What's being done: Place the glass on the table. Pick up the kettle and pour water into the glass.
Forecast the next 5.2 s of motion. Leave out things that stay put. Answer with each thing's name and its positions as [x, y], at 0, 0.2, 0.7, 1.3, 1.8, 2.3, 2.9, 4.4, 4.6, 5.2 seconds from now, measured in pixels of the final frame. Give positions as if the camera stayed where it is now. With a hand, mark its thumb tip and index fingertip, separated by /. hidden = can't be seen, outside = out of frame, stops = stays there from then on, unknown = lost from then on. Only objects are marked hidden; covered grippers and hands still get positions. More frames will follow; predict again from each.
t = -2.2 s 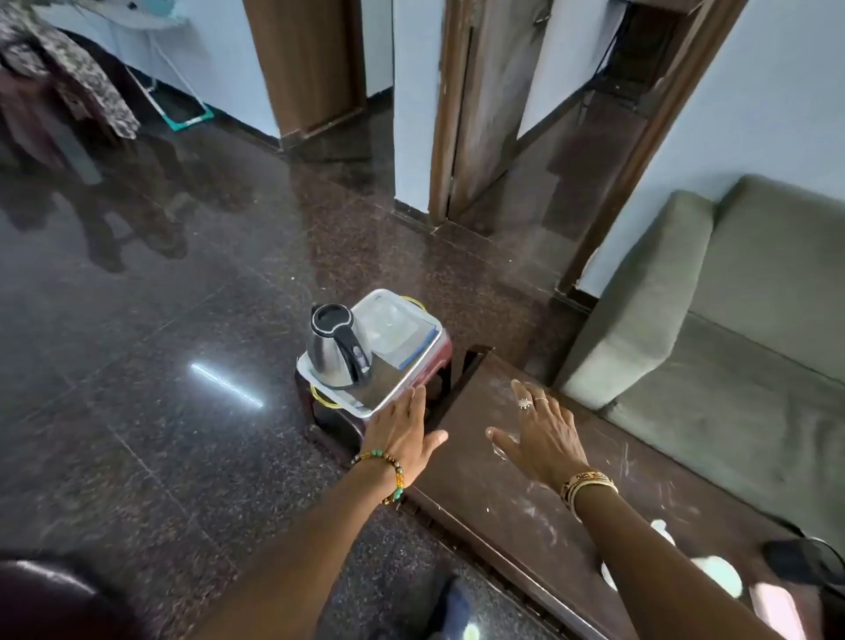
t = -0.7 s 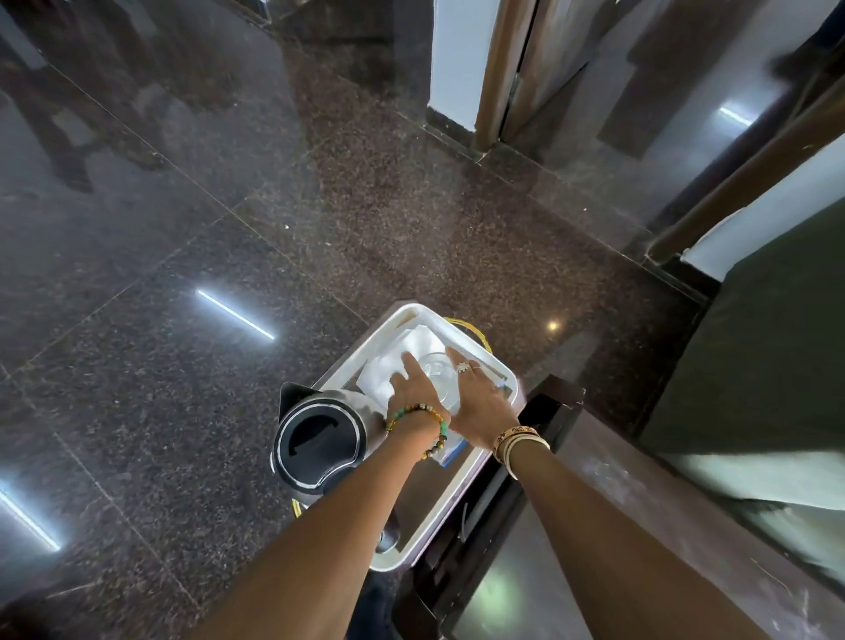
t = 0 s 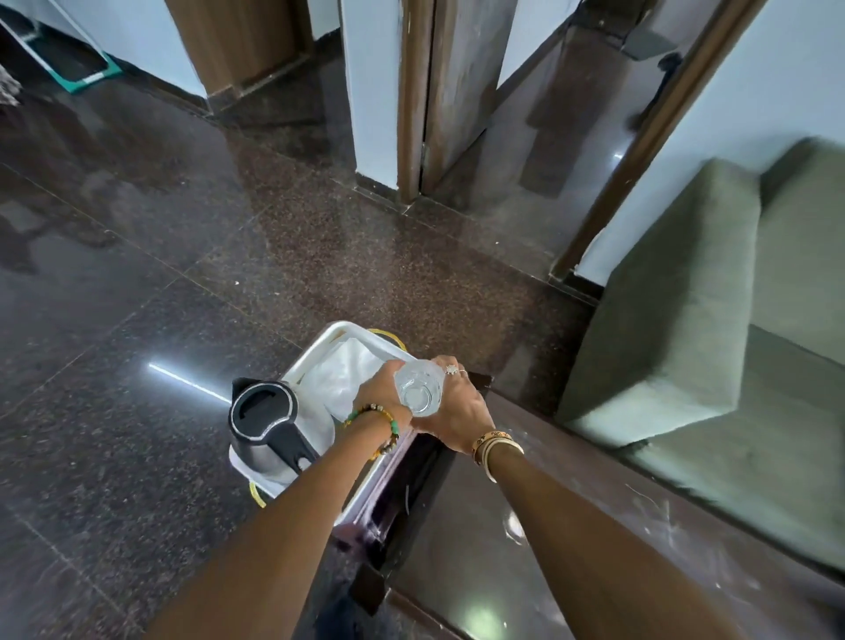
clear drinking glass: [419, 389] [466, 404] [647, 581] outside outside outside [696, 543] hidden [690, 544] [690, 544]
left hand: [423, 387]/[411, 367] [464, 436]/[453, 381] outside/[651, 561] outside outside outside [700, 578]/[683, 524] [700, 625]/[684, 589] outside outside
right hand: [406, 418]/[426, 368] [455, 450]/[481, 391] outside/[683, 570] outside outside outside [691, 563]/[718, 524] outside outside/[626, 635] outside/[275, 551]

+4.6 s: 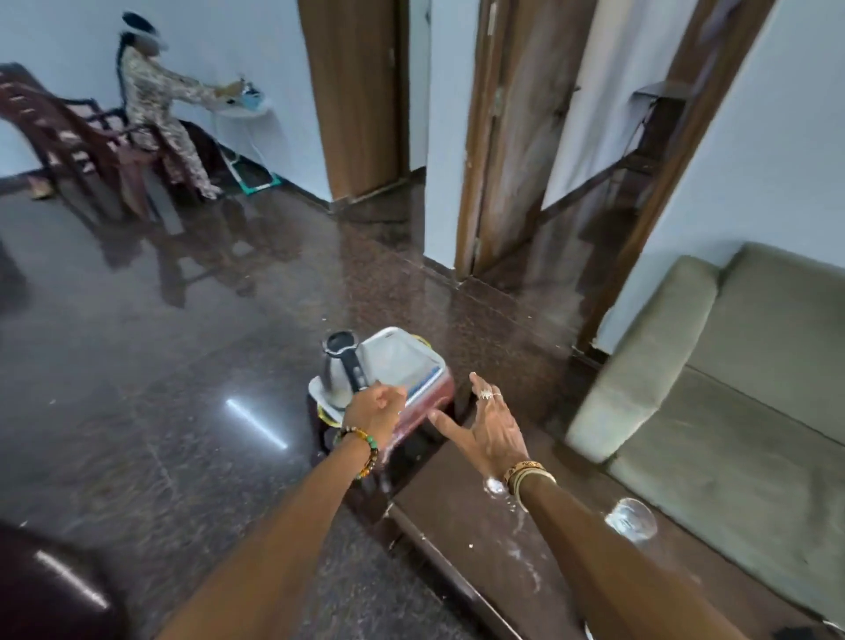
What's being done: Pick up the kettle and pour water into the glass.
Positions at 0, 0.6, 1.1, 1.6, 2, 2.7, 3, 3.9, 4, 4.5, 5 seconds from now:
steel kettle with black lid and handle: [343, 368] [343, 368] [343, 368] [343, 368] [349, 380] [352, 390] [350, 385] [483, 374] [507, 402] [628, 534] outside
left hand: [406, 389]/[403, 408] [266, 365]/[272, 384] [300, 327]/[300, 342] [312, 350]/[312, 362] [314, 331]/[316, 348] [327, 347]/[334, 356] [329, 345]/[339, 352] [470, 303]/[475, 321] [496, 327]/[503, 348] [645, 457]/[642, 483] [808, 575]/[803, 612]
right hand: [433, 413]/[476, 374] [297, 379]/[343, 351] [330, 333]/[368, 319] [334, 357]/[374, 349] [325, 358]/[349, 358] [338, 371]/[349, 382] [339, 365]/[341, 366] [456, 371]/[459, 393] [483, 406]/[486, 432] [633, 597]/[641, 635] outside

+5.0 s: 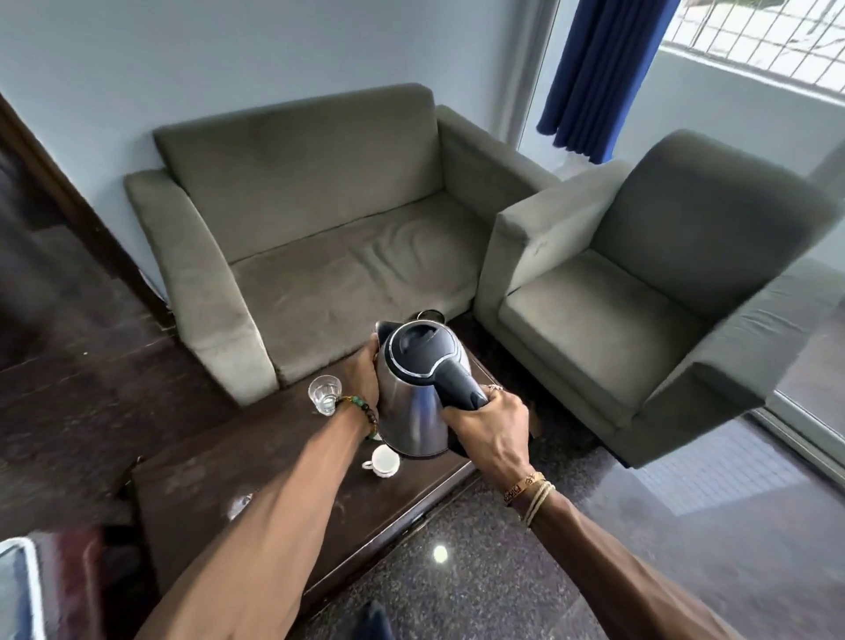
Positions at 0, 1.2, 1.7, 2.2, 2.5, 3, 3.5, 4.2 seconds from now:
steel kettle with black lid and handle: [420, 387] [356, 365] [351, 409] [336, 423] [342, 413] [368, 406] [368, 412] [363, 415]
left hand: [381, 331]/[398, 348] [312, 332]/[325, 338] [306, 375]/[321, 375] [291, 389]/[308, 395] [304, 388]/[316, 395] [335, 382]/[347, 385] [332, 388]/[344, 393] [330, 391]/[341, 397]
right hand: [446, 408]/[469, 421] [374, 358]/[407, 357] [342, 360]/[358, 421] [332, 370]/[339, 428] [334, 368]/[337, 401] [352, 351]/[354, 388] [344, 350]/[345, 378] [329, 344]/[336, 377]

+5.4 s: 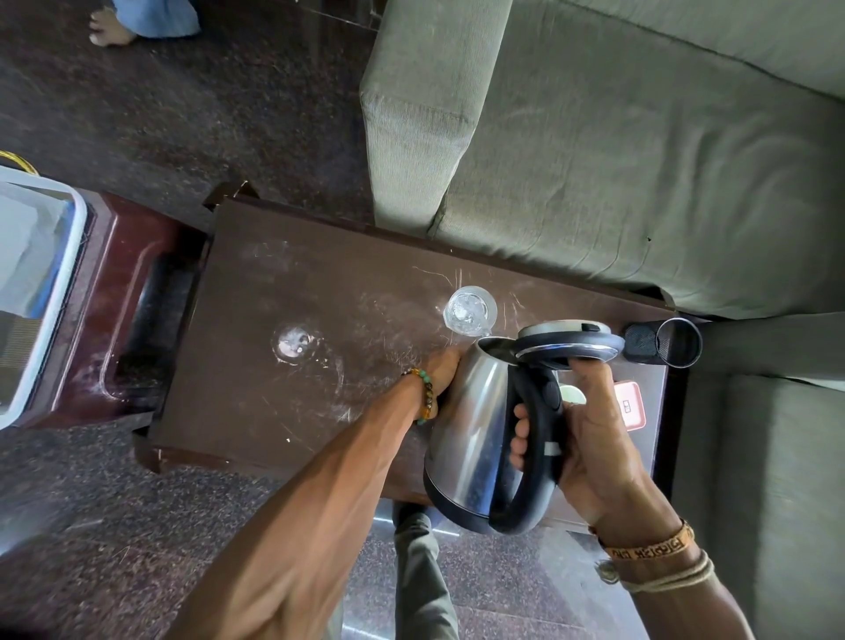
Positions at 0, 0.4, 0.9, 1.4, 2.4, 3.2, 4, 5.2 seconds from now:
steel kettle with black lid and handle: [486, 433] [486, 434] [485, 434] [486, 433] [496, 414] [414, 398] outside outside
left hand: [480, 347]/[486, 373] [476, 348]/[479, 373] [475, 352]/[478, 377] [473, 355]/[479, 372] [479, 335]/[487, 353] [375, 282]/[401, 287] outside outside
right hand: [563, 352]/[516, 418] [567, 352]/[513, 414] [566, 352]/[514, 416] [570, 353]/[515, 415] [615, 384]/[513, 430] [384, 520]/[450, 535] outside outside

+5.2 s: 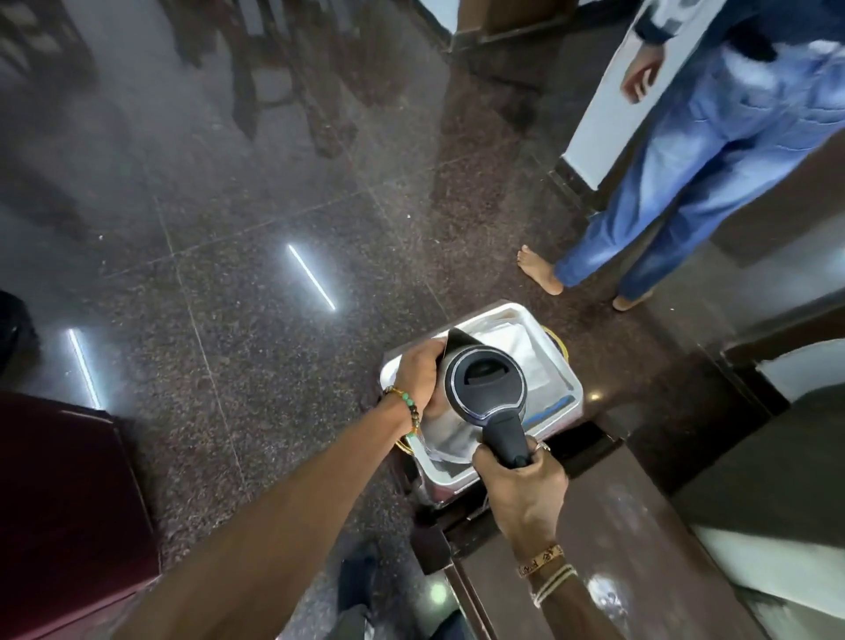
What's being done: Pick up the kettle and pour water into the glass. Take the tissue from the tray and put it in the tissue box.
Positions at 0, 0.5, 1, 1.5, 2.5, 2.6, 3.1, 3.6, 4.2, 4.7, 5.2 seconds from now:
steel kettle with black lid and handle: [477, 396] [447, 364] [443, 370] [444, 371] [451, 372] stops
left hand: [447, 343]/[461, 360] [422, 326]/[432, 327] [414, 334]/[430, 336] [417, 332]/[431, 336] [655, 425]/[661, 354] [758, 495]/[781, 394] outside outside outside [774, 605]/[806, 511] [624, 456]/[626, 407]
right hand: [479, 448]/[499, 469] [449, 404]/[467, 424] [445, 409]/[457, 409] [446, 409]/[464, 425] [741, 531]/outside outside unknown

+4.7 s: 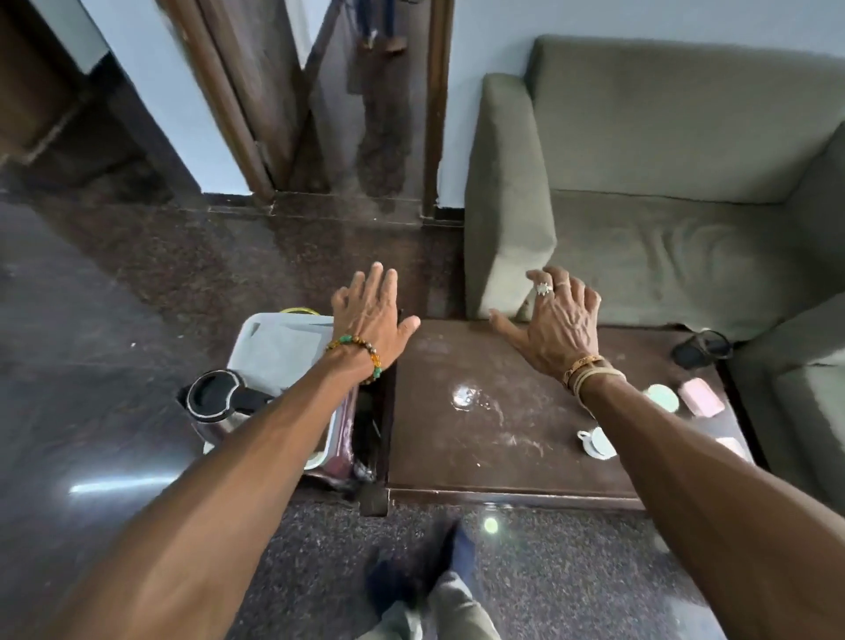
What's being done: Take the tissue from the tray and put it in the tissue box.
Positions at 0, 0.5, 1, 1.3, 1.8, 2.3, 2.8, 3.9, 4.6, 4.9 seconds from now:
blue-edged zip bag with white tissue: [284, 356] [284, 356] [284, 356] [284, 356] [286, 357] [276, 351] [286, 327] [296, 324] [295, 296] [314, 293]
left hand: [413, 317]/[386, 269] [335, 330]/[314, 306] [288, 330]/[274, 322] [296, 336]/[286, 332] [302, 356]/[306, 344] [316, 344]/[303, 341] [285, 317]/[274, 320] [313, 291]/[304, 296] [325, 282]/[311, 298] [263, 278]/[262, 290]
right hand: [492, 311]/[533, 277] [397, 298]/[417, 275] [329, 322]/[342, 313] [325, 330]/[324, 329] [326, 333]/[328, 322] [305, 327]/[315, 335] [283, 301]/[289, 290] [317, 310]/[319, 308] [321, 311]/[315, 315] [306, 286]/[306, 287]

